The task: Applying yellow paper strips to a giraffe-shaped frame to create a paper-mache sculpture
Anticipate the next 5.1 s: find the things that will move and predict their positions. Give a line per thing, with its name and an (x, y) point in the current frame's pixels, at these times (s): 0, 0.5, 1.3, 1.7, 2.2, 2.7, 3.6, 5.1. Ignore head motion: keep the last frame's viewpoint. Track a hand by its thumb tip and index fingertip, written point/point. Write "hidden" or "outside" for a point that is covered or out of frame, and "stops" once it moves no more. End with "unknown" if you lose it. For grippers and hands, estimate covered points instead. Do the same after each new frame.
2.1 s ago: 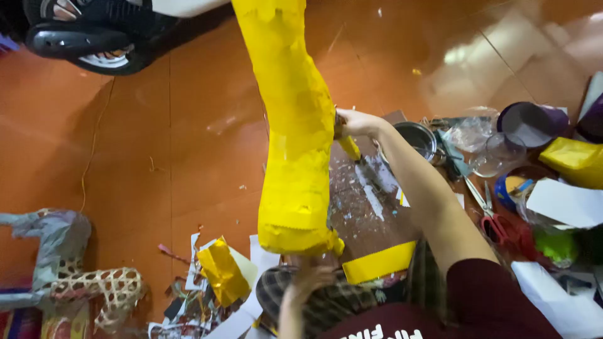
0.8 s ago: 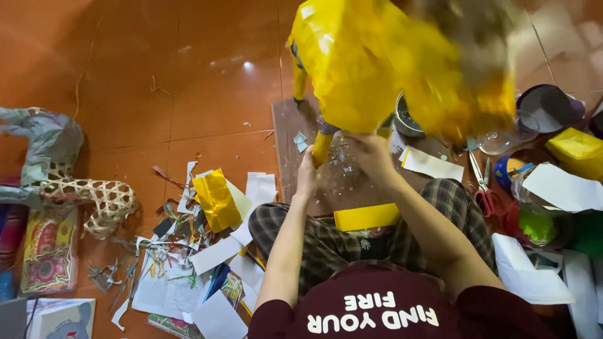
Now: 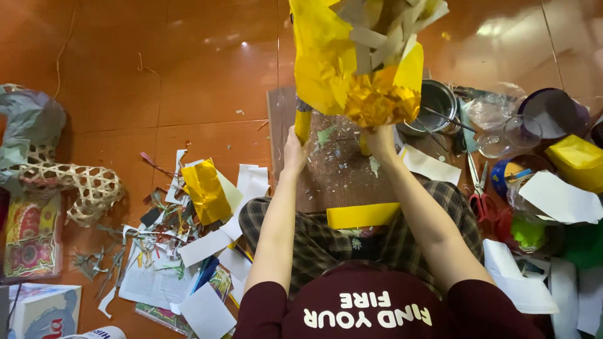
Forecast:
yellow paper-covered giraffe frame: (351, 66) (337, 68) (363, 178) stops
stack of yellow strips with white backs: (363, 216) (363, 216) (376, 200) (382, 193) (379, 204) (369, 220) stops
yellow paper strip with white back: hidden hidden hidden hidden hidden (362, 204) (335, 197) (331, 189)
thin glue brush: (429, 111) (429, 111) (429, 111) (429, 111) (439, 124) (420, 138) (332, 181) (360, 184)
left hand: (311, 142)/(296, 124) (304, 149)/(280, 122) (338, 211)/(343, 210) (375, 219)/(372, 201) (362, 216)/(360, 210) (349, 209)/(351, 208) (341, 221)/(337, 214) (329, 225)/(332, 208)
right hand: (360, 132)/(370, 125) (359, 143)/(381, 117) (358, 220)/(358, 217) (378, 196)/(388, 189) (421, 144)/(427, 136) (417, 165)/(418, 155) (354, 198)/(347, 191) (369, 196)/(360, 183)

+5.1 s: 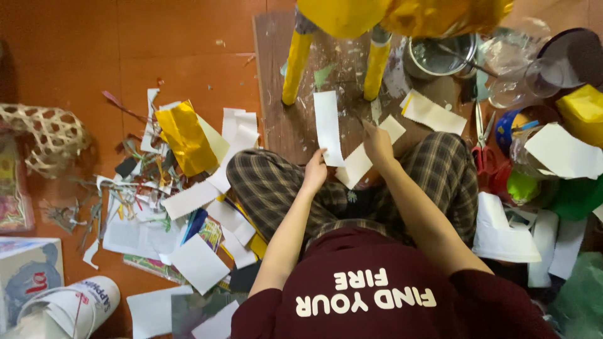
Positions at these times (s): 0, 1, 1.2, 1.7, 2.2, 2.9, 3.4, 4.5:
yellow paper strip with white back: (328, 127) (386, 205) (412, 199) (341, 61) outside outside hidden hidden
thin glue brush: (362, 122) hidden hidden (474, 135) (474, 135) hidden hidden hidden
left hand: (324, 166)/(327, 148) (372, 177)/(379, 149) (342, 183)/(340, 177) unknown
right hand: (369, 136)/(361, 121) (387, 164)/(388, 163) (485, 148)/(473, 145) unknown

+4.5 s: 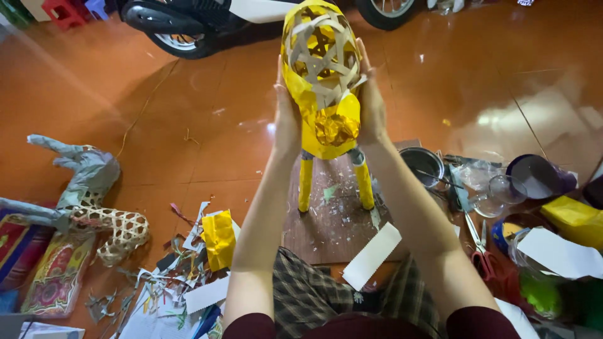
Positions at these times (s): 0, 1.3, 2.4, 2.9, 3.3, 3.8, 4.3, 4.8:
yellow paper-covered giraffe frame: (325, 99) (325, 99) (323, 113) (332, 107) (325, 101) (325, 94) (336, 101) (336, 101)
left hand: (281, 86)/(284, 58) (296, 138)/(278, 113) (319, 168)/(313, 152) (313, 171)/(308, 152) (288, 120)/(271, 100) (292, 81)/(285, 49) (265, 124)/(271, 105) (350, 282)/(337, 269)
right hand: (370, 71)/(354, 41) (356, 46)/(358, 38) unknown

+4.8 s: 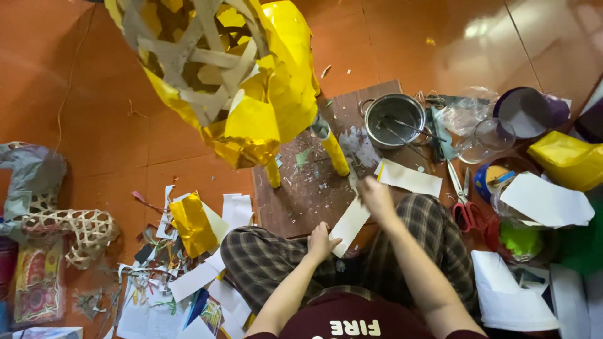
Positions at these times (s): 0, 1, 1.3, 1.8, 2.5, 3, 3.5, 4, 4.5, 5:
yellow paper-covered giraffe frame: (254, 94) (254, 94) (254, 94) (235, 67) (225, 57) (230, 65) (261, 75) (306, 124) stops
stack of yellow strips with white backs: (351, 224) (372, 226) (354, 243) (354, 243) (354, 243) (354, 243) (354, 243) (369, 218) stops
thin glue brush: (399, 138) (387, 148) (376, 108) (295, 76) (320, 30) outside (379, 35) (420, 175) (422, 175) (360, 197)
left hand: (344, 239)/(330, 228) (336, 230)/(337, 226) (300, 190)/(290, 177) (272, 141)/(258, 129) (231, 124)/(221, 108) (216, 80)/(204, 57) (229, 100)/(221, 85) (351, 238)/(338, 231) (332, 223)/(332, 225) (333, 225)/(332, 225)
right hand: (358, 184)/(358, 189) (397, 162)/(391, 165) (390, 143)/(381, 138) (330, 123)/(325, 107) (328, 91)/(326, 79) (279, 38)/(264, 12) (354, 95)/(347, 68) (414, 207)/(418, 197) (422, 206)/(422, 197) (376, 216)/(371, 205)

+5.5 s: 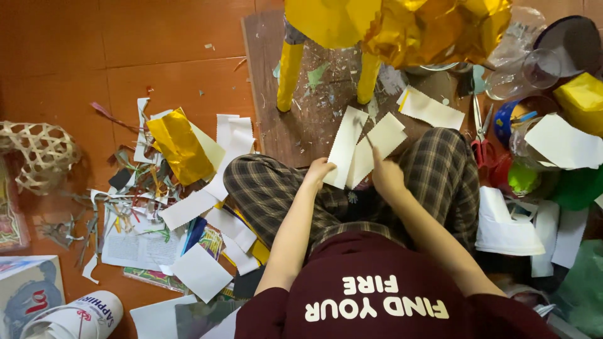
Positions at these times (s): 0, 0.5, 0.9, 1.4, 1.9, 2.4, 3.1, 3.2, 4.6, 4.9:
yellow paper strip with white back: (345, 146) (336, 127) (330, 115) (326, 130) (326, 136) (323, 133) (324, 116) (324, 111) outside outside
thin glue brush: (368, 143) (369, 151) (383, 147) (367, 148) (325, 119) (319, 118) (423, 53) (423, 47) (440, 65) (440, 65)
left hand: (338, 164)/(332, 156) (327, 115)/(340, 118) (321, 106)/(334, 105) (328, 140)/(331, 143) (330, 153)/(330, 153) (329, 152)/(331, 154) (315, 124)/(317, 117) (315, 122)/(319, 114) unknown
right hand: (381, 167)/(375, 147) (385, 181)/(379, 167) (399, 178)/(392, 161) (378, 157)/(369, 141) (345, 135)/(333, 125) (340, 138)/(327, 127) (428, 76)/(423, 67) (424, 68)/(420, 54) unknown

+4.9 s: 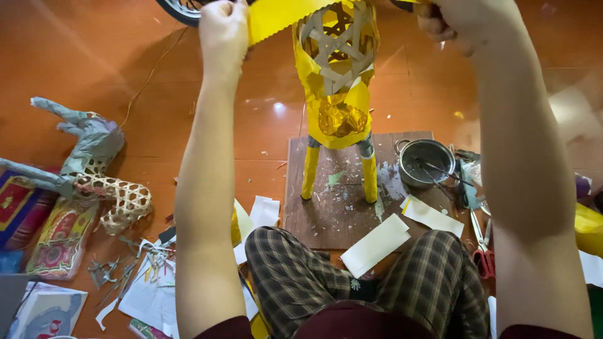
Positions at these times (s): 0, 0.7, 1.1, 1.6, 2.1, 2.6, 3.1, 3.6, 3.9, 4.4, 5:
yellow paper-covered giraffe frame: (337, 89) (337, 89) (337, 89) (337, 89) (333, 85) (327, 95) (322, 106) stops
yellow paper strip with white back: (301, 8) (327, 1) (328, 1) (321, 1) outside outside (334, 1) (346, 2) (346, 2) (346, 2) hidden
thin glue brush: (435, 182) (435, 182) (435, 182) (435, 182) (435, 182) (435, 182) (435, 182) (435, 182) (436, 174) (420, 189) (425, 196)
left hand: (241, 3)/(247, 30) (283, 30)/(287, 51) (293, 32)/(297, 46) (298, 35)/(296, 30) (294, 58)/(303, 38) (307, 70)/(307, 51) (348, 223)/(344, 221) (365, 260)/(352, 257) (363, 263)/(357, 251) (357, 240)/(352, 245) (336, 235)/(332, 235)
right hand: outside/(424, 10) (384, 28)/(362, 5) (378, 34)/(363, 10) (365, 41)/(361, 12) (379, 39)/(373, 7) (377, 50)/(371, 22) (370, 207)/(369, 210) (429, 204)/(438, 197) (443, 188)/(445, 185) (424, 212)/(425, 203) (432, 211)/(422, 208)

